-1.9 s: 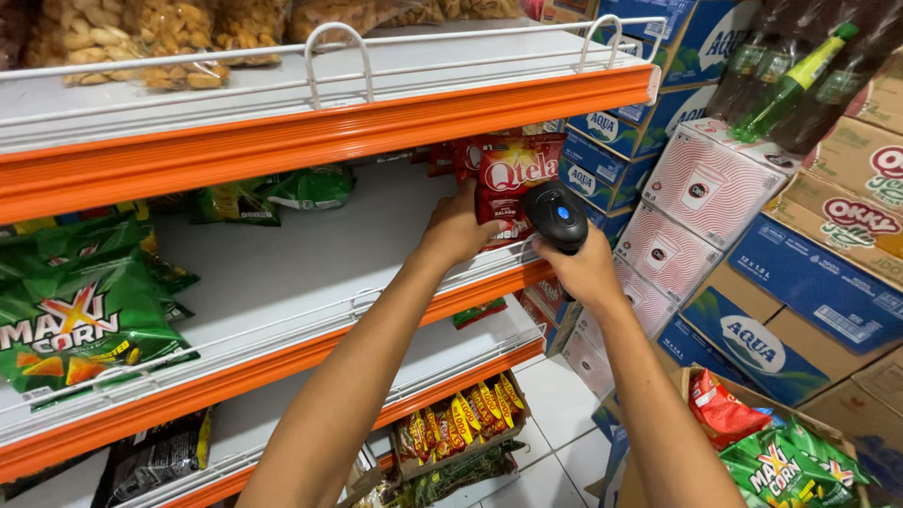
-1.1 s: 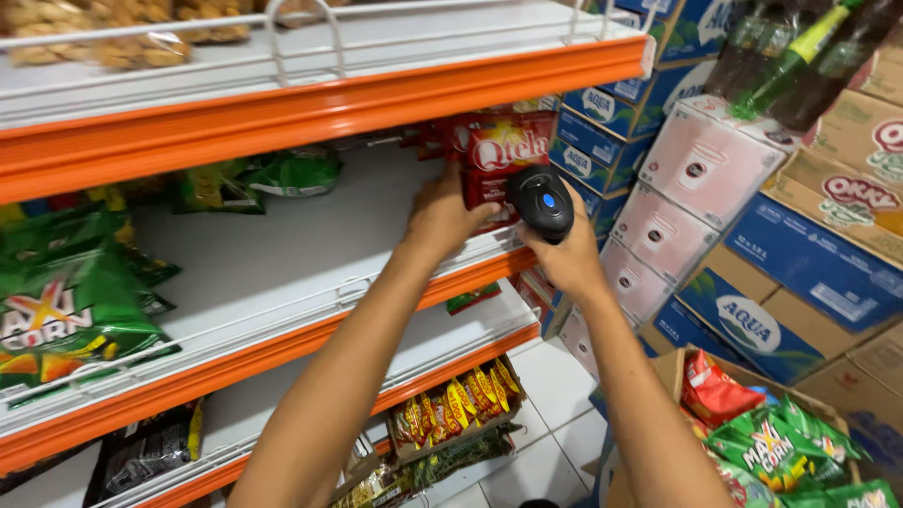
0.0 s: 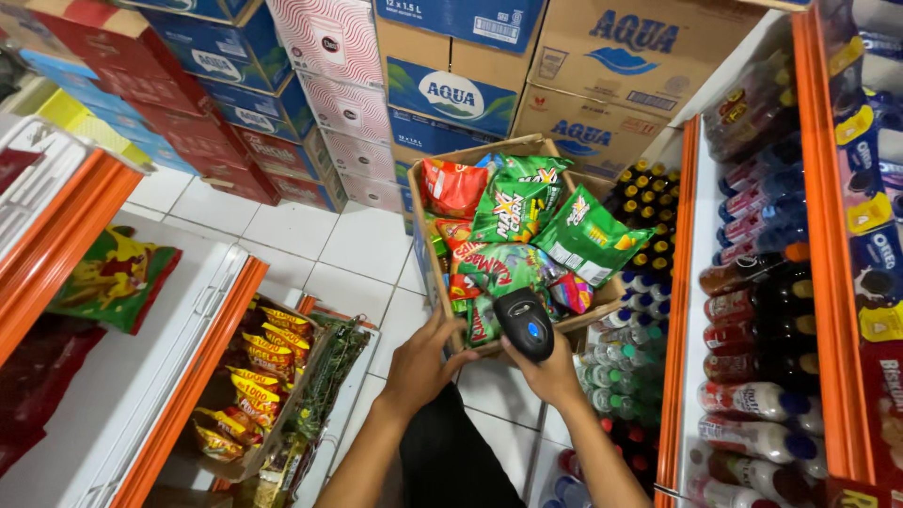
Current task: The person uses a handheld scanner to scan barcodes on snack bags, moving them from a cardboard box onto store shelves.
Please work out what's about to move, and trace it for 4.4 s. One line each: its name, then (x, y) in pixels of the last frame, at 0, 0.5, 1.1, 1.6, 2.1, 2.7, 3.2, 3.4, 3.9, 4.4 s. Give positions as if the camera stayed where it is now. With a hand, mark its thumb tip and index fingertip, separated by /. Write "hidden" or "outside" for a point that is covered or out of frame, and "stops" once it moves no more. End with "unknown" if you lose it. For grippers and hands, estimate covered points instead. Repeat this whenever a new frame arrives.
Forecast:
black handheld barcode scanner: (525, 323) (566, 292) (553, 278) (532, 307) (400, 380) (322, 432) (309, 436) (314, 432) (306, 435) (294, 444)
green Maxi Corn bag: (590, 237) (590, 237) (571, 244) (436, 315) (310, 457) outside outside outside outside outside
left hand: (477, 356)/(463, 326) (485, 347)/(470, 326) (499, 341)/(477, 298) (458, 338)/(446, 308) (330, 473)/(322, 441) outside outside outside outside outside
right hand: (505, 342)/(514, 328) (557, 306)/(578, 283) (552, 298)/(563, 260) (499, 339)/(504, 314) (378, 437)/(374, 390) (307, 476)/(307, 440) (300, 475)/(296, 439) (306, 467)/(306, 440) (298, 463)/(298, 439) (290, 484)/(280, 444)

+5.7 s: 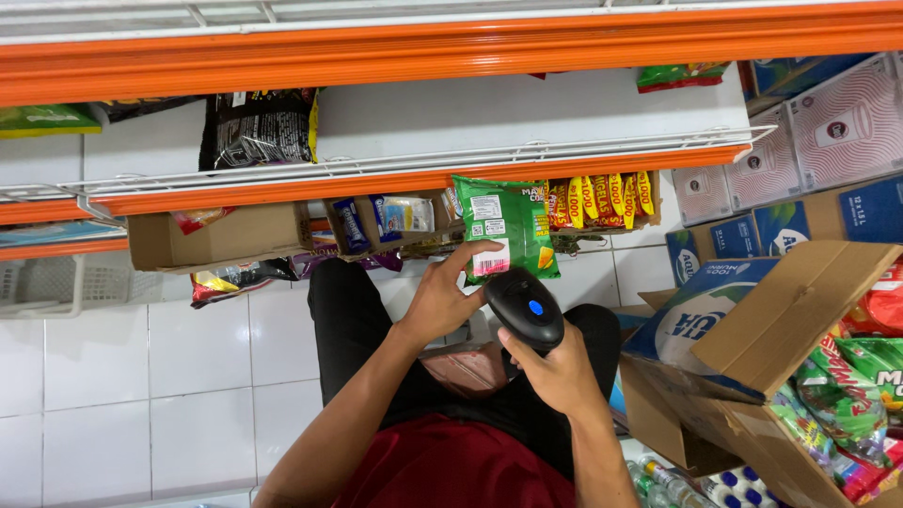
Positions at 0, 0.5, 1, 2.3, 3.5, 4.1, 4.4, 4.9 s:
black handheld barcode scanner: (525, 309) (518, 309) (519, 312) (553, 256) outside outside outside outside
green Maxi Corn bag: (505, 229) (500, 227) (494, 221) (436, 229) outside outside outside outside
left hand: (498, 290)/(498, 245) (493, 288)/(494, 246) (490, 279)/(487, 246) (419, 259)/(422, 234) outside outside outside (336, 216)/(249, 30)
right hand: (502, 336)/(513, 336) (494, 336)/(499, 339) (498, 341)/(505, 343) (515, 276)/(524, 236) outside outside outside (203, 176)/outside

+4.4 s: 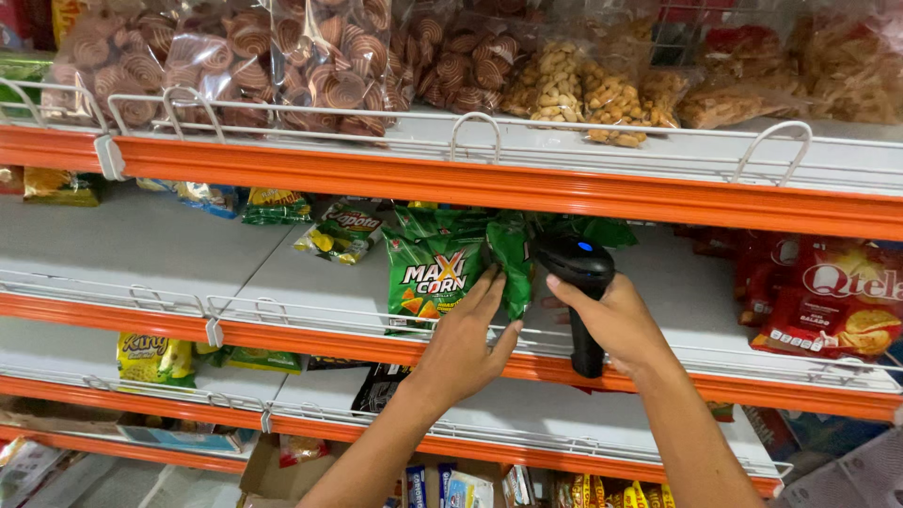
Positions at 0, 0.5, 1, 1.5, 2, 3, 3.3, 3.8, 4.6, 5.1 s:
black handheld barcode scanner: (574, 262) (450, 338) (371, 264) (381, 259) (484, 395) outside outside outside outside outside
left hand: (518, 325)/(497, 270) (484, 430)/(456, 345) (405, 306)/(400, 280) (408, 297)/(409, 277) (523, 438)/(518, 414) outside outside outside outside outside
right hand: (551, 286)/(548, 277) (449, 397)/(452, 324) (517, 295)/(540, 250) (515, 290)/(530, 251) (590, 443)/(601, 402) outside outside outside outside outside

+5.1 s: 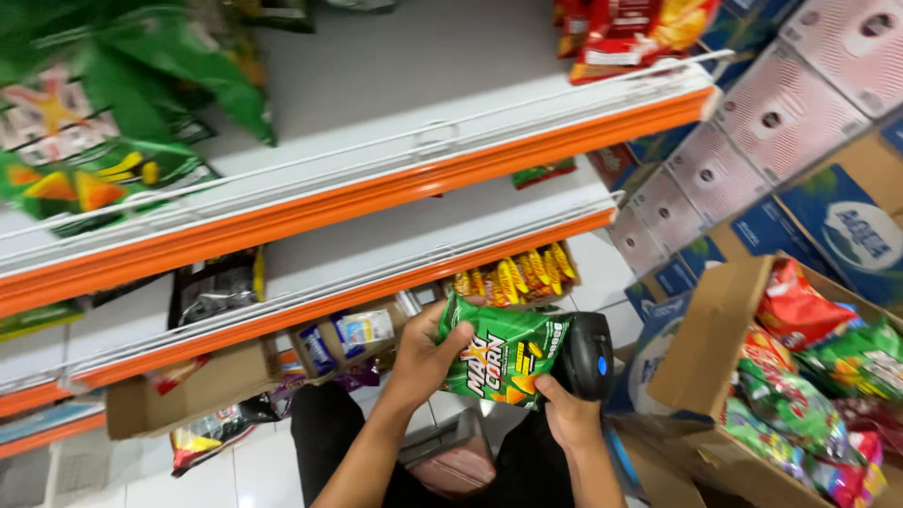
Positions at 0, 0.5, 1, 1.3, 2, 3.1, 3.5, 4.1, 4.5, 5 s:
black handheld barcode scanner: (588, 356) (533, 349) (518, 346) (471, 347) (496, 321) (436, 399) (513, 323) (444, 308) (361, 217) (166, 172)
green Maxi Corn bag: (504, 353) (440, 346) (406, 352) (407, 390) (409, 336) (370, 311) (356, 328) (315, 302) (142, 182) outside
left hand: (471, 328)/(481, 310) (382, 308)/(404, 304) (341, 308)/(362, 320) (305, 328)/(358, 345) (391, 369)/(368, 318) (406, 367)/(369, 296) (381, 391)/(352, 317) (327, 377)/(252, 295) (210, 281)/(86, 177) (122, 207)/outside
right hand: (537, 381)/(561, 333) (484, 359)/(493, 320) (489, 358)/(492, 334) (464, 370)/(446, 359) (455, 351)/(466, 324) (414, 437)/(423, 432) (472, 346)/(482, 330) (369, 329)/(391, 291) (276, 265)/(301, 223) (141, 213)/(113, 142)

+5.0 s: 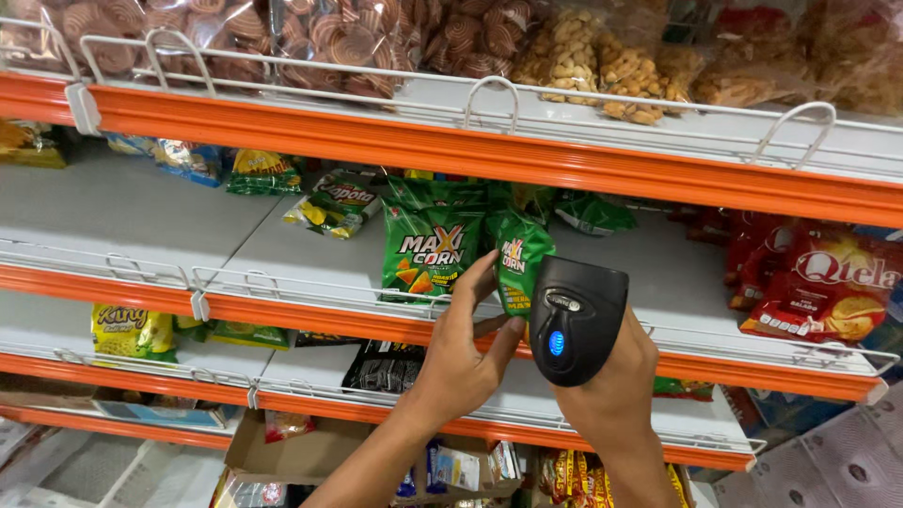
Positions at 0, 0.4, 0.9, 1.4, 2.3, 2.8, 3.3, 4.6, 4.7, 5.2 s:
black handheld barcode scanner: (576, 320) (566, 324) (533, 293) (491, 277) (531, 263) (518, 272) (645, 381) outside outside outside
green Maxi Corn bag: (522, 261) (527, 249) (515, 231) (514, 234) (502, 246) (502, 239) (526, 269) stops
left hand: (523, 322)/(499, 252) (499, 313)/(484, 254) (447, 275)/(430, 218) (446, 280)/(429, 222) (445, 277)/(434, 226) (445, 279)/(435, 227) (556, 335)/(551, 333) outside outside outside
right hand: (544, 330)/(567, 302) (548, 329)/(562, 300) (519, 293)/(546, 290) (504, 301)/(516, 272) (524, 289)/(537, 263) (521, 299)/(527, 274) (619, 372)/(652, 337) outside outside outside

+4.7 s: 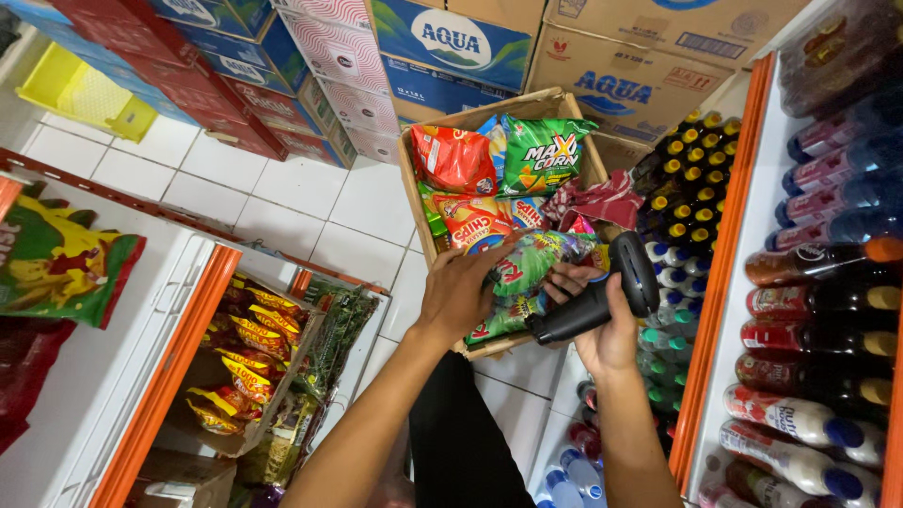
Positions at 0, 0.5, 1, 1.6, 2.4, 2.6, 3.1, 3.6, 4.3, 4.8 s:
black handheld barcode scanner: (634, 275) (626, 271) (425, 325) (246, 436) outside outside (176, 487) outside outside outside
green cartoon-print snack bag: (533, 262) (478, 263) (300, 390) outside outside outside outside outside outside outside
left hand: (487, 288)/(509, 245) (434, 265)/(431, 245) (168, 507)/(217, 411) outside outside outside outside outside outside outside
right hand: (618, 276)/(576, 274) (600, 278)/(576, 269) (378, 365)/(396, 304) (221, 488)/(227, 452) outside outside outside/(163, 502) outside outside outside

